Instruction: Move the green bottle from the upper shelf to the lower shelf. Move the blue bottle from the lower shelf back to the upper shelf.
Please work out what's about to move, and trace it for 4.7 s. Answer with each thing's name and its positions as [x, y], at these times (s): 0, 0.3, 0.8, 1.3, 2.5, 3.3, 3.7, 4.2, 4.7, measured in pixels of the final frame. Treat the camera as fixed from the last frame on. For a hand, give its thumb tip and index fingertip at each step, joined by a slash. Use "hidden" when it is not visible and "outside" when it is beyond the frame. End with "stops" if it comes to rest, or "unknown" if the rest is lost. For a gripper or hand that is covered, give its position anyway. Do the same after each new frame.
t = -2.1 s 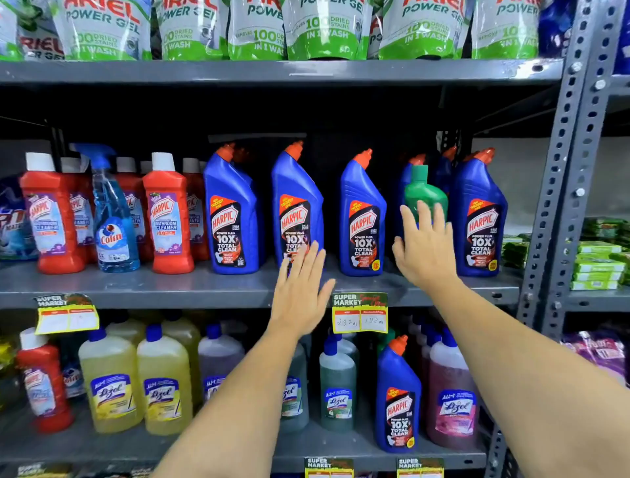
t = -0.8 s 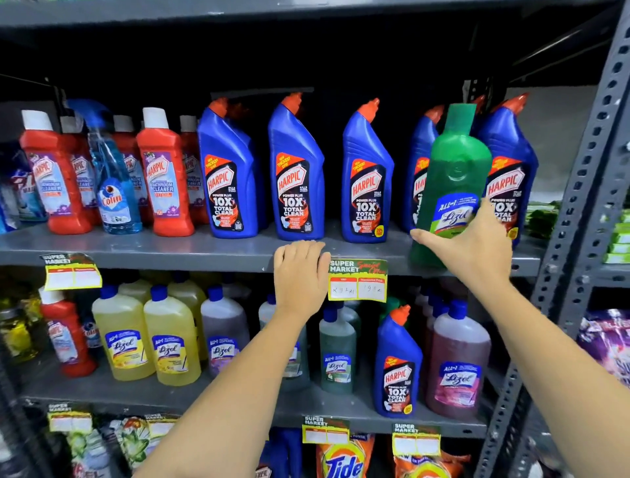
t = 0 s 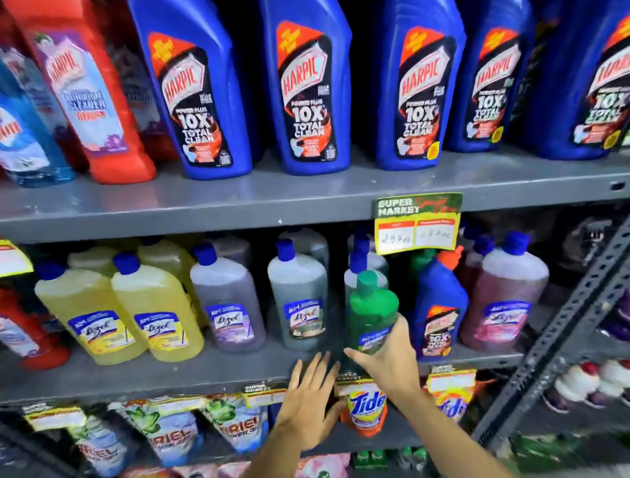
blue Harpic toilet cleaner bottle: [438, 306] [438, 306] [438, 306] [439, 304] [535, 56] [518, 60] [517, 60] [520, 54] [523, 50]
left hand: [344, 399]/[332, 371] [340, 401]/[334, 369] [340, 395]/[333, 363] [340, 396]/[334, 361] [389, 196]/[389, 174] [389, 195]/[387, 173] [389, 195]/[387, 173] [390, 192]/[390, 167] [391, 193]/[386, 167]
right hand: [344, 351]/[382, 318] [341, 351]/[381, 320] [412, 339]/[454, 329] [405, 329]/[452, 313] [475, 112]/[562, 87] [458, 134]/[536, 99] [455, 144]/[526, 105] [456, 141]/[534, 99] [469, 127]/[552, 93]

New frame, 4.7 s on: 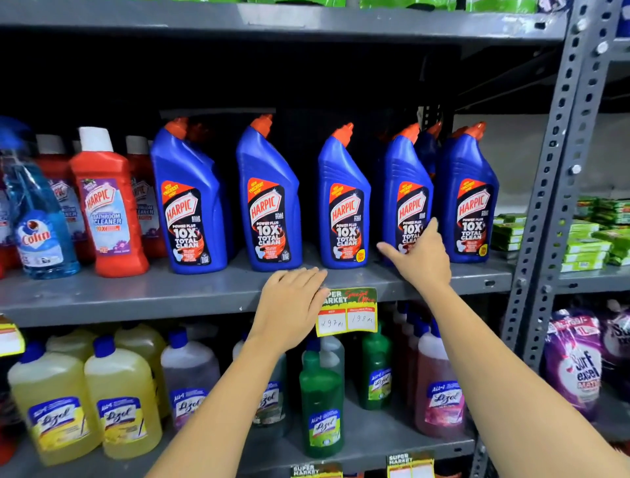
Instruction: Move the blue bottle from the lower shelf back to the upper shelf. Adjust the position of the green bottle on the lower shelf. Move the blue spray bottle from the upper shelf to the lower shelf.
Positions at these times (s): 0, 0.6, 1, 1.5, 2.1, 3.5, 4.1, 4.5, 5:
green Lizol bottle: [321, 405] [321, 405] [321, 399] [342, 398] [380, 388] [384, 392] [384, 392] hidden hidden
blue Harpic toilet cleaner bottle: [406, 197] [403, 224] [403, 224] [403, 224] [403, 224] [403, 224] [403, 224] hidden hidden
left hand: [324, 289]/[322, 269] [296, 440]/[293, 403] outside/[294, 447] outside/[294, 447] outside/[295, 447] [300, 466]/[285, 423] [70, 373]/[56, 327] outside outside
right hand: [381, 242]/[434, 221] [322, 399]/[355, 376] [294, 422]/[337, 390] [318, 421]/[358, 392] [350, 414]/[395, 386] [375, 414]/[398, 392] [155, 337]/[177, 282] outside/[24, 258] outside

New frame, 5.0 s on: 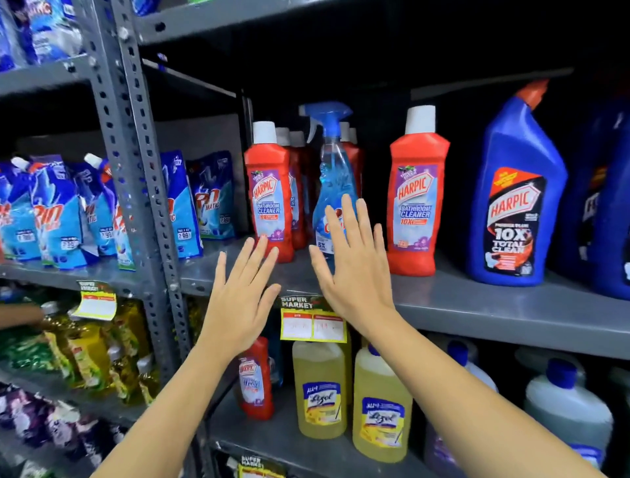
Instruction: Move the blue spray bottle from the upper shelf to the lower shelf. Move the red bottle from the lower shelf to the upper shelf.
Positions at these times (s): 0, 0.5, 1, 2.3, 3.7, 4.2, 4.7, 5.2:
blue Colin spray bottle: [335, 187] [335, 187] [337, 189] [306, 398] [285, 392] stops
red Harpic bathroom cleaner bottle: [254, 373] [254, 373] [254, 373] [254, 373] [256, 363] [212, 333] [308, 181] [330, 199]
left hand: [276, 282]/[274, 248] [277, 288]/[278, 278] [274, 289]/[277, 281] [242, 447]/[253, 425] [245, 477]/[250, 431] [248, 464]/[255, 414] [247, 309]/[253, 274] [252, 311]/[257, 277]
right hand: [317, 245]/[333, 207] [335, 241]/[353, 211] [319, 217]/[371, 183] [290, 439]/[313, 411] [240, 376]/[271, 352] [193, 363]/[214, 328] [291, 207]/[320, 168] [310, 273]/[340, 232]

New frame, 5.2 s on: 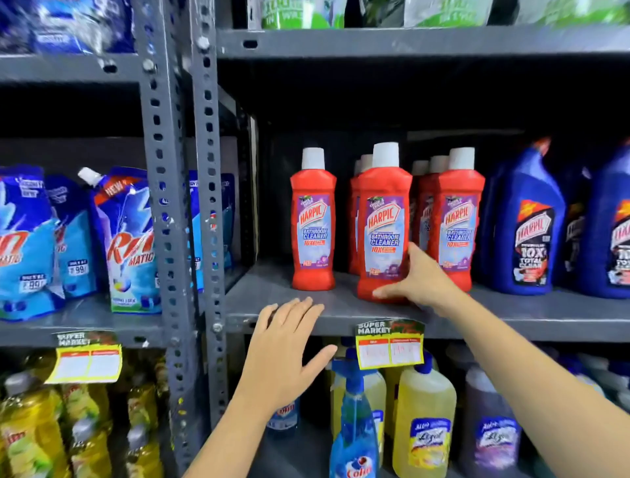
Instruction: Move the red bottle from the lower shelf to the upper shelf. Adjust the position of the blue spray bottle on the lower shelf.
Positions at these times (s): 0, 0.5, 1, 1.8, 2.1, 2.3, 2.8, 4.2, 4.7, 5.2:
blue Colin spray bottle: [354, 429] [354, 429] [354, 429] [354, 429] [354, 429] [354, 429] [353, 429] [280, 407] [275, 406] [275, 405]
left hand: [332, 343]/[321, 306] [333, 347]/[321, 307] [333, 346]/[323, 307] [330, 341]/[320, 307] [315, 392]/[304, 345] [303, 474]/[293, 423] outside outside stops
right hand: [371, 297]/[388, 256] [371, 286]/[385, 258] [377, 285]/[381, 254] [373, 287]/[381, 261] [450, 278]/[456, 271] [403, 392]/[403, 391] [349, 471]/[366, 439] [277, 449]/[296, 422] [272, 447]/[290, 421] [271, 450]/[290, 420]

